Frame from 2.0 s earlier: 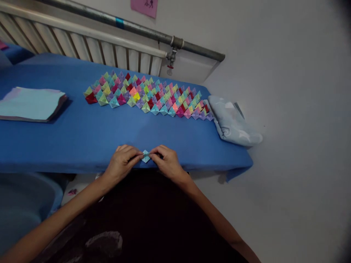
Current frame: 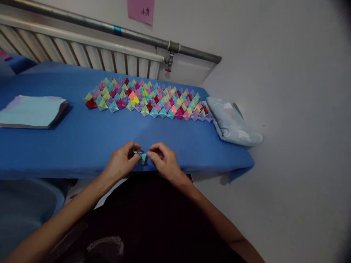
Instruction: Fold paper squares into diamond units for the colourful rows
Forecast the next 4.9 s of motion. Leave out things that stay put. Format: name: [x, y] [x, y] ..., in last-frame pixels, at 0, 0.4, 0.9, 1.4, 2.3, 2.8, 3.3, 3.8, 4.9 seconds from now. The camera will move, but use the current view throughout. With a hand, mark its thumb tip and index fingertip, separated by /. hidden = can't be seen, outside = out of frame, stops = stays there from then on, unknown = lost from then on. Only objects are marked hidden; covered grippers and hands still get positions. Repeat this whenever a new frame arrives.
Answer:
light blue folded paper diamond: [142, 156] [142, 154] [143, 154] [144, 155] [142, 156] [144, 157] [142, 154] [142, 147] [146, 153]
left hand: [139, 154]/[141, 150] [142, 154]/[142, 147] [142, 155]/[142, 146] [143, 155]/[142, 148] [142, 152]/[142, 148] [142, 152]/[141, 153] [143, 149]/[141, 148] [140, 145]/[138, 145] [144, 149]/[148, 151]

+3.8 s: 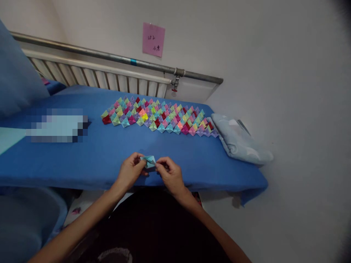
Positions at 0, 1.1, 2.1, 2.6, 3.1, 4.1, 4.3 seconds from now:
left hand: [148, 160]/[146, 159] [152, 164]/[155, 166] [151, 161]/[153, 163] stops
right hand: [156, 164]/[155, 165] [157, 163]/[156, 162] [155, 163]/[151, 162] [155, 161]/[154, 164] [156, 159]/[154, 163] [153, 170]/[151, 164] [151, 170]/[150, 165]

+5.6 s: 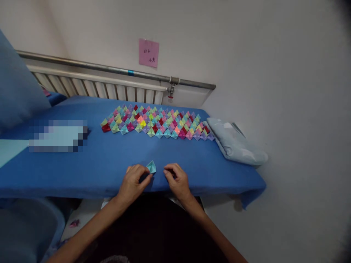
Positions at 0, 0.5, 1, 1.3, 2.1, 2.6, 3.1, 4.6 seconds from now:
light blue folded paper diamond: [151, 167] [144, 157] [134, 132] stops
light blue paper square: [59, 137] [59, 137] [59, 137] [59, 137] [59, 137] [57, 134] [56, 135] [153, 170]
left hand: [150, 174]/[149, 174] [142, 163]/[142, 164] [133, 134]/[133, 135] [133, 133]/[134, 134] [126, 135]/[124, 131] [71, 142]/[74, 142] [69, 141]/[74, 143] [141, 170]/[139, 158]
right hand: [166, 170]/[163, 169] [166, 169]/[163, 170] [166, 170]/[163, 170] [166, 169]/[162, 170] [163, 170]/[162, 170] [162, 171]/[161, 170] [162, 171]/[160, 172] [166, 175]/[167, 162]

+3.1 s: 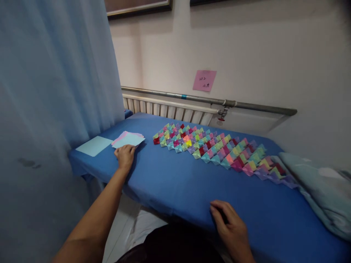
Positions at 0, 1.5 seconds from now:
light blue paper square: [129, 141] [201, 199]
left hand: [134, 147]/[136, 149] [186, 194]/[184, 180]
right hand: [213, 206]/[209, 205] [215, 212]/[216, 196]

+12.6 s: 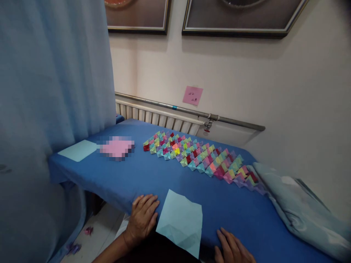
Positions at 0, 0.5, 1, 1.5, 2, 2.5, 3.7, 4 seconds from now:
light blue paper square: [181, 222] [181, 222] [181, 222] [181, 219] [179, 220] [183, 206] [182, 210] [183, 212]
left hand: [153, 211]/[159, 202] [153, 210]/[159, 202] [144, 179]/[142, 168] [164, 216]/[167, 214] [156, 222]/[173, 211] [167, 205]/[169, 195] [170, 219]/[179, 218] [178, 226]/[182, 220]

